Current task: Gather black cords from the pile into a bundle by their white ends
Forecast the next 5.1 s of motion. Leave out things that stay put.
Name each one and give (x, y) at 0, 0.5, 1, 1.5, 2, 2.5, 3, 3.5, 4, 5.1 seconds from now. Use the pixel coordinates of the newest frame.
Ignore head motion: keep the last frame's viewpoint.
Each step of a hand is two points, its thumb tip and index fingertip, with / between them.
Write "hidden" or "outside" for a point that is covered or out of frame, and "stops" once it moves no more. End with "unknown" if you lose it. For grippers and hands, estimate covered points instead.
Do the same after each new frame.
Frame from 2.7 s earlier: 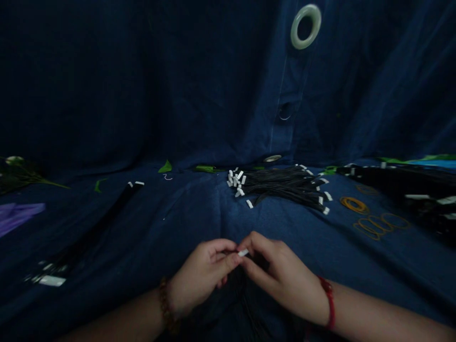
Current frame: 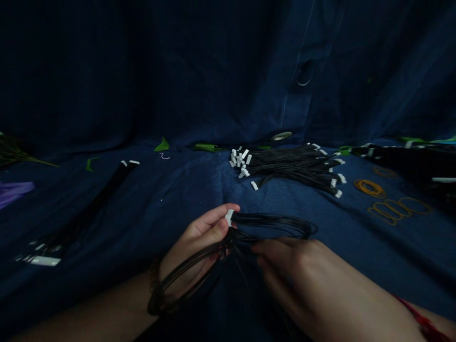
looped bundle of black cords with white ends: (239, 241) (239, 248) (240, 245) (237, 246) (245, 252) (242, 259) (243, 259) (246, 260) (241, 242) (244, 242)
right hand: (272, 260)/(262, 273) (252, 261)/(244, 284) (262, 265)/(253, 275) (313, 263)/(307, 311) (388, 143)/(318, 154) (269, 264)/(262, 273) (272, 275)/(255, 271) (273, 260)/(259, 261) unknown

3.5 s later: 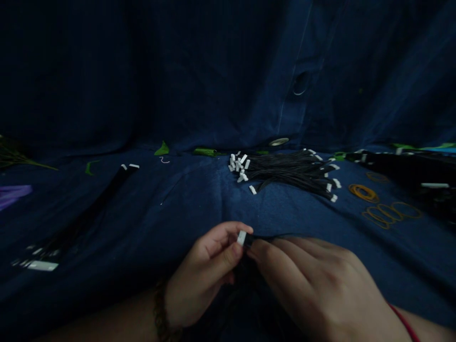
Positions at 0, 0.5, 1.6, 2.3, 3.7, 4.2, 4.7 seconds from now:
looped bundle of black cords with white ends: (246, 264) (240, 246) (243, 246) (246, 262) (240, 243) (239, 247) (237, 244)
left hand: (244, 242)/(249, 232) (231, 225)/(234, 214) (232, 225)/(233, 214) (241, 243)/(243, 231) (230, 223)/(230, 211) stops

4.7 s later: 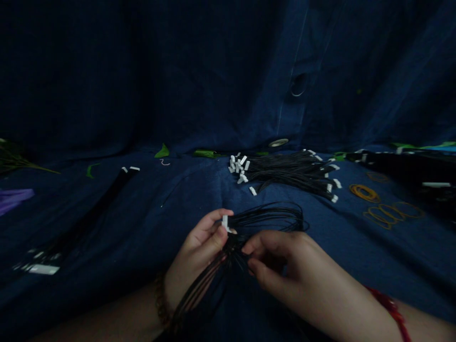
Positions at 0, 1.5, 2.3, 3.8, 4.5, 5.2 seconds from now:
looped bundle of black cords with white ends: (237, 245) (245, 257) (242, 259) (242, 250) stops
left hand: (231, 225)/(231, 214) (235, 234)/(238, 220) (233, 238)/(238, 225) (232, 228)/(234, 216) stops
right hand: (257, 260)/(240, 261) (384, 168)/(316, 163) (276, 269)/(270, 284) unknown

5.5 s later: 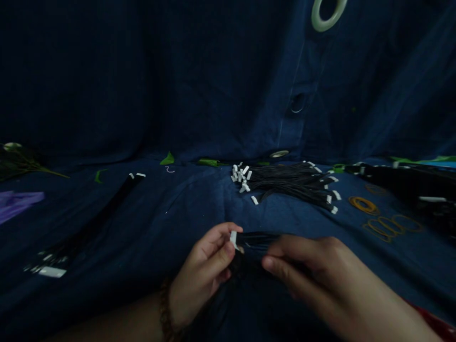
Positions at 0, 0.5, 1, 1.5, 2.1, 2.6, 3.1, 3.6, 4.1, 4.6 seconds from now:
looped bundle of black cords with white ends: (248, 261) (247, 267) (250, 268) (250, 276) (243, 256) (239, 253) (241, 255) (241, 256) (243, 255) (247, 258)
left hand: (237, 241)/(240, 231) (239, 249)/(244, 239) (245, 249)/(250, 239) (249, 259)/(255, 247) (235, 234)/(237, 224) (234, 232)/(233, 221) (233, 236)/(235, 226) stops
right hand: (266, 261)/(272, 285) (266, 268)/(268, 292) (272, 274)/(274, 299) (275, 287)/(266, 306) (281, 294)/(258, 296) (257, 278)/(240, 269) (246, 279)/(226, 288) (247, 274)/(250, 296) (287, 245)/(274, 255) (323, 197)/(296, 211)

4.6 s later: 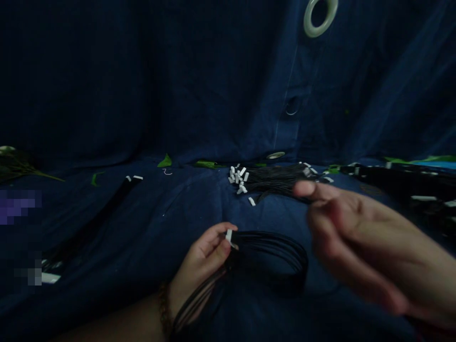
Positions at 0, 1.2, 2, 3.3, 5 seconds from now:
looped bundle of black cords with white ends: (244, 259) (245, 267) (238, 255) (243, 259) (245, 272)
left hand: (233, 238)/(235, 228) (236, 250)/(242, 243) (230, 233)/(229, 223) (231, 238)/(232, 228) (232, 258)/(237, 247)
right hand: (316, 198)/(290, 212) (266, 274)/(266, 294) (284, 293)/(281, 318) (367, 166)/(350, 164) (275, 276)/(271, 298)

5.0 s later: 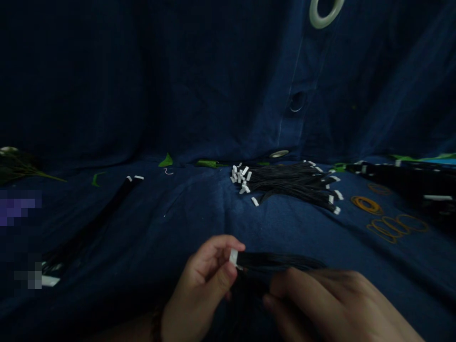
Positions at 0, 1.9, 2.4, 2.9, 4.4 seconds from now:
looped bundle of black cords with white ends: (249, 278) (244, 266) (237, 259) (250, 287) (251, 300)
left hand: (235, 264)/(240, 251) (231, 240)/(230, 225) (227, 236)/(226, 220) (230, 249)/(231, 233) (233, 283)/(240, 269)

